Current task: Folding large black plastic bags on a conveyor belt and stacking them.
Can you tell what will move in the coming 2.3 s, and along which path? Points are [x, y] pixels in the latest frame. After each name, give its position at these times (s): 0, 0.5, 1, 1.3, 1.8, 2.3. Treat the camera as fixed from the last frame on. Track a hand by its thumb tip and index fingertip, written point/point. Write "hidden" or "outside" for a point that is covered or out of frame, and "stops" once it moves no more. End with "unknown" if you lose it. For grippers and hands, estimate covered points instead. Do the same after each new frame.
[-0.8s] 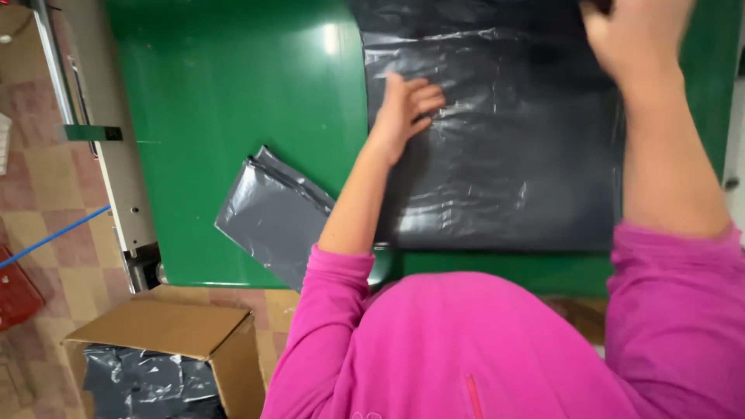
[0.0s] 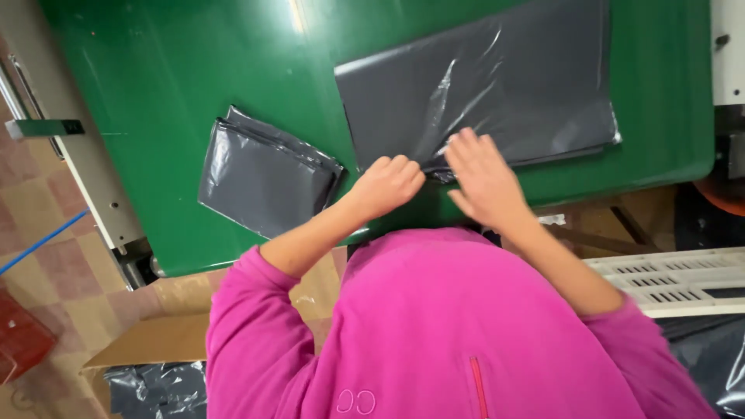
large black plastic bag: [480, 93] [551, 84] [575, 82] [568, 141] [342, 126] [335, 129]
left hand: [409, 188]/[407, 184] [476, 18]/[473, 72] [505, 39]/[502, 26] [463, 161]/[459, 135] [276, 110]/[261, 104] [314, 85]/[268, 67]
right hand: [454, 193]/[449, 151] [569, 161]/[554, 157] [607, 135]/[587, 124] [580, 137]/[545, 103] [391, 158]/[400, 128] [342, 212]/[319, 186]

